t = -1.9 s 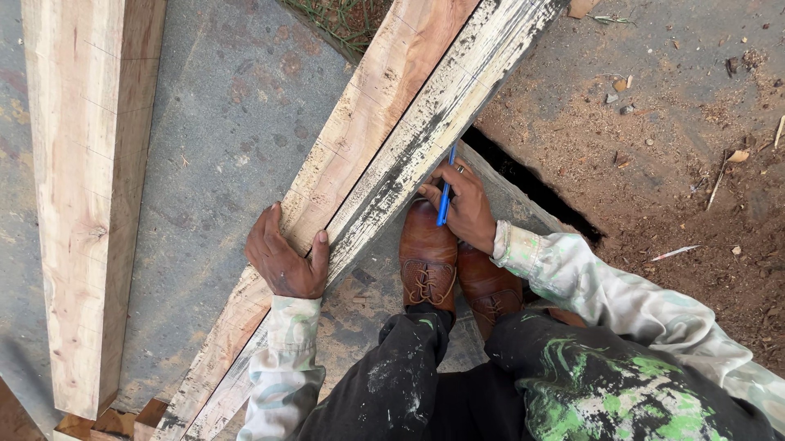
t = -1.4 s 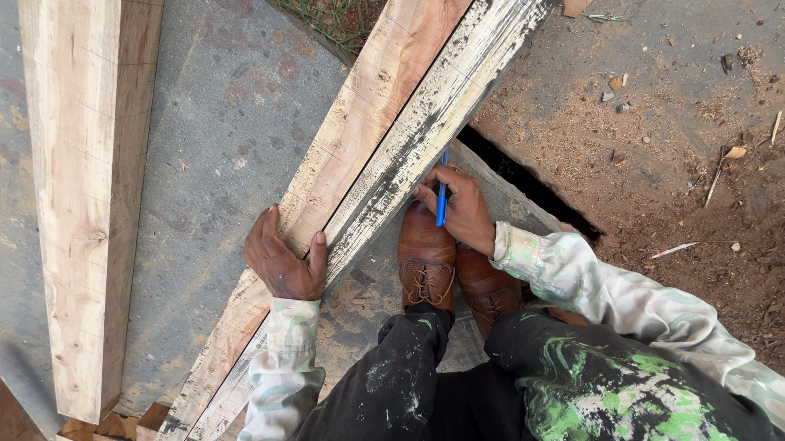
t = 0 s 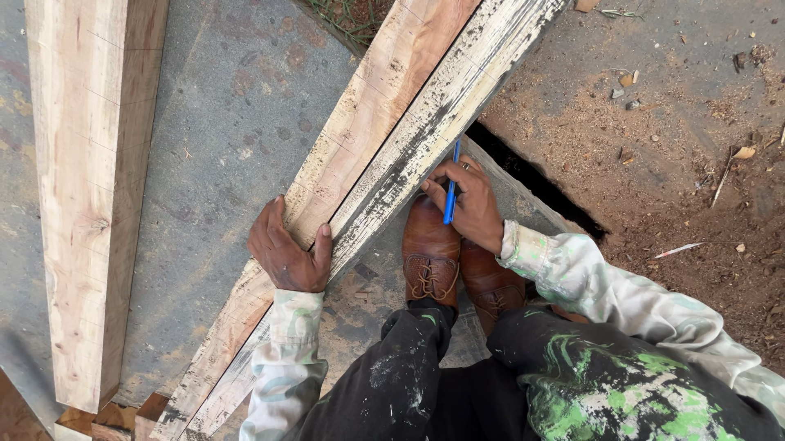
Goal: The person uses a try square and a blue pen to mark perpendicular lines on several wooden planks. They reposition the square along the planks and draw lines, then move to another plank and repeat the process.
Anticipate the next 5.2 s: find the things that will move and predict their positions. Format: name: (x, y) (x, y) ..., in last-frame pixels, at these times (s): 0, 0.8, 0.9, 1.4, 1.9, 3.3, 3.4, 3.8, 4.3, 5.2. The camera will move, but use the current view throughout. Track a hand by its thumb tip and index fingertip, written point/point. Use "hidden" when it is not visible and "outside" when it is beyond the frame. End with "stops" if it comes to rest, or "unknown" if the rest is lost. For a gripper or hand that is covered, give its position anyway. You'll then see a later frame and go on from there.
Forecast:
blue pen: (453, 183) (453, 188) (458, 178) (476, 160) (440, 176) (541, 200) (557, 209) (572, 214) (575, 211) (544, 209)
small metal nail: hidden hidden hidden hidden hidden (483, 243) (492, 251) (502, 251) (503, 247) (486, 232)
left hand: (326, 224)/(280, 200) (327, 224)/(281, 200) (326, 224)/(281, 200) (327, 222)/(281, 198) (326, 220)/(280, 196) (467, 268)/(460, 246) (485, 270)/(480, 251) (498, 262)/(491, 249) (499, 255)/(493, 242) (486, 238)/(479, 229)
right hand: (418, 182)/(427, 181) (421, 190)/(430, 186) (425, 182)/(434, 178) (436, 177)/(448, 167) (405, 195)/(414, 156) (487, 248)/(499, 232) (495, 258)/(509, 240) (505, 261)/(521, 246) (506, 254)/(524, 241) (494, 240)/(509, 230)

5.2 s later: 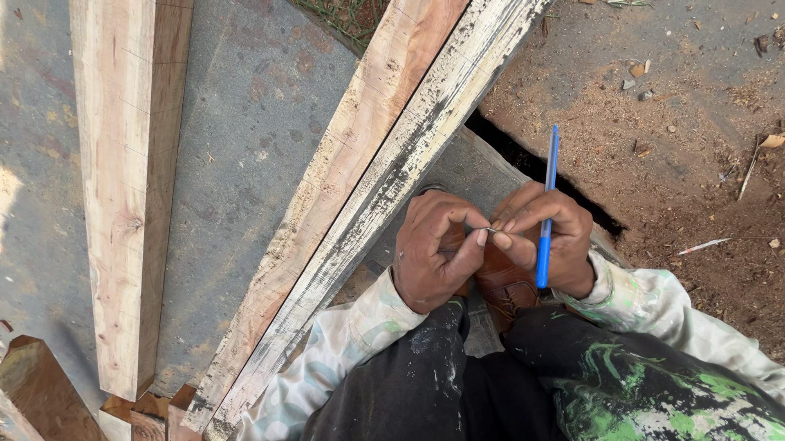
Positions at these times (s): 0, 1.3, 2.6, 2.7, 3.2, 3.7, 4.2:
blue pen: (548, 206) (552, 199) (743, 151) (720, 141) (639, 150) (591, 130) (389, 188)
pale plank with worn black and white paint: (386, 176) (386, 176) (386, 176) (386, 176) (386, 176) (386, 176) (398, 155)
left hand: (488, 234)/(481, 225) (485, 226)/(476, 216) (493, 244)/(488, 244) (496, 246)/(489, 247) (489, 250)/(484, 246) (485, 296)/(482, 276) (425, 272)/(417, 256)
right hand: (498, 237)/(514, 227) (499, 223)/(514, 214) (670, 129)/(710, 125) (645, 141)/(679, 136) (569, 159)/(594, 152) (519, 148)/(538, 140) (375, 214)/(366, 200)

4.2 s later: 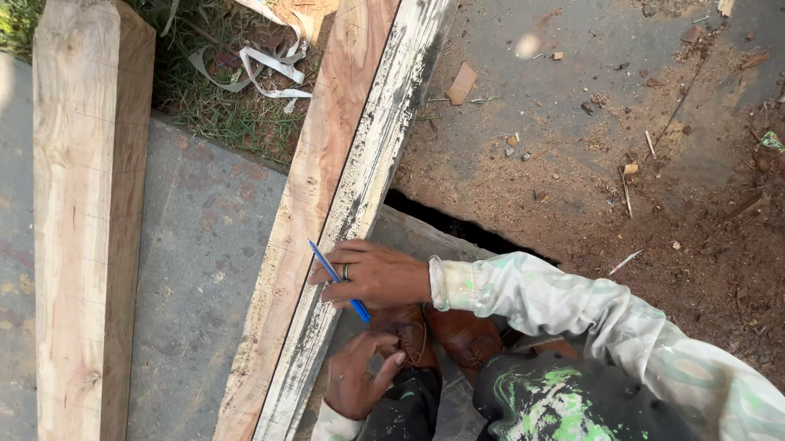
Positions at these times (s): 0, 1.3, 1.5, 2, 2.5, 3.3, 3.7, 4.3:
blue pen: (340, 282) (337, 290) (337, 292) (338, 294) (345, 292) (529, 331) (531, 323) (523, 312)
reddish wooden plank: (292, 239) (283, 225) (267, 216) (245, 212) (244, 220) stops
pale plank with worn black and white paint: (341, 251) (343, 230) (342, 229) (343, 228) (338, 235) (320, 242) (310, 246) (305, 242)
left hand: (397, 355)/(386, 340) (274, 324)/(223, 311) (235, 311)/(194, 305) (237, 296)/(183, 284) (293, 331)/(266, 293) (321, 317)/(285, 270) (309, 320)/(273, 273) (301, 320)/(269, 273)
right hand: (333, 309)/(320, 299) (331, 310)/(325, 302) (330, 311)/(322, 304) (332, 312)/(322, 308) (336, 320)/(332, 312) (529, 356)/(508, 334) (525, 356)/(500, 314) (521, 326)/(495, 306)

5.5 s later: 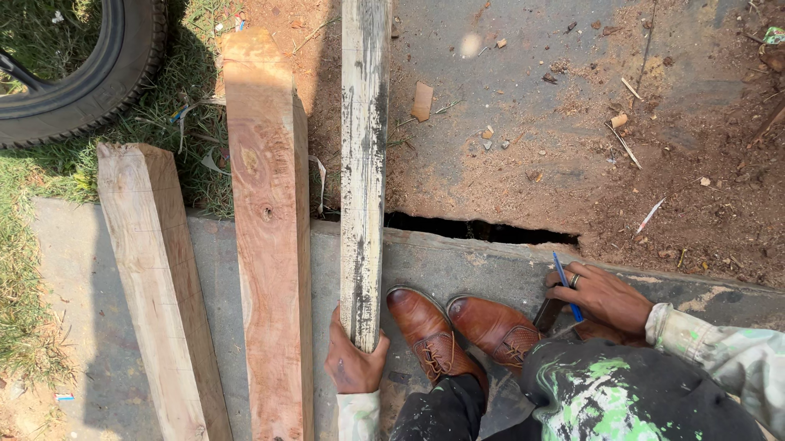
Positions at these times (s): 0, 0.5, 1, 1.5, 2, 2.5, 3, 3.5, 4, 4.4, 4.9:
blue pen: (567, 288) (588, 273) (592, 270) (592, 270) stops
pale plank with worn black and white paint: (362, 263) (389, 259) (394, 252) (390, 252) (392, 253) (397, 250) stops
left hand: (379, 329)/(337, 304) (417, 334)/(368, 305) (424, 334)/(372, 307) (421, 335)/(369, 306) (423, 336)/(370, 306) (427, 337)/(375, 308) (427, 339)/(375, 310) (429, 339)/(378, 310) (431, 339)/(380, 310) (428, 340)/(376, 310) (425, 340)/(372, 309)
right hand: (568, 330)/(531, 289) (568, 330)/(545, 269) (571, 308)/(549, 268) (571, 304)/(549, 267) (573, 304)/(551, 267) (575, 313)/(555, 269) (570, 297)/(548, 268) (571, 296)/(550, 269) (573, 297)/(549, 269) stops

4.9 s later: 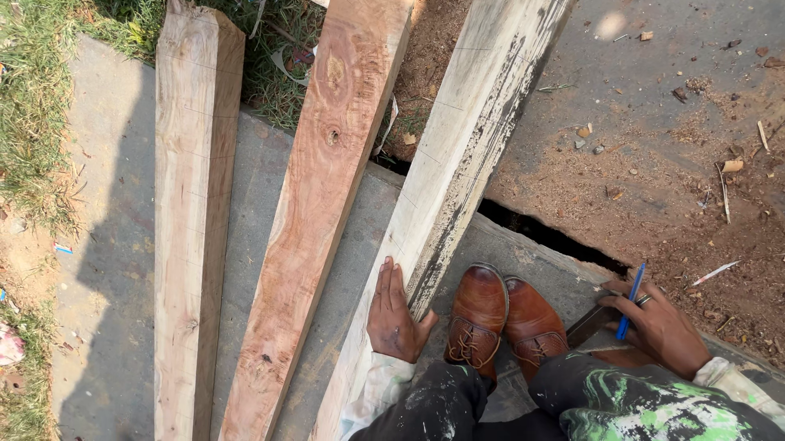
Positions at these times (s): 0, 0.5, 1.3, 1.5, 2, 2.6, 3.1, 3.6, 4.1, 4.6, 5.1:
pale plank with worn black and white paint: (437, 214) (432, 215) (415, 210) (409, 212) (409, 219) (397, 224) (398, 223) (441, 232) (453, 223) (444, 224) (442, 224)
left hand: (432, 312)/(395, 267) (428, 311)/(390, 265) (409, 306)/(370, 255) (399, 303)/(363, 251) (390, 298)/(363, 250) (390, 296)/(350, 244) (388, 293)/(359, 253) (434, 320)/(400, 277) (442, 319)/(409, 275) (439, 318)/(404, 273) (439, 316)/(402, 273)

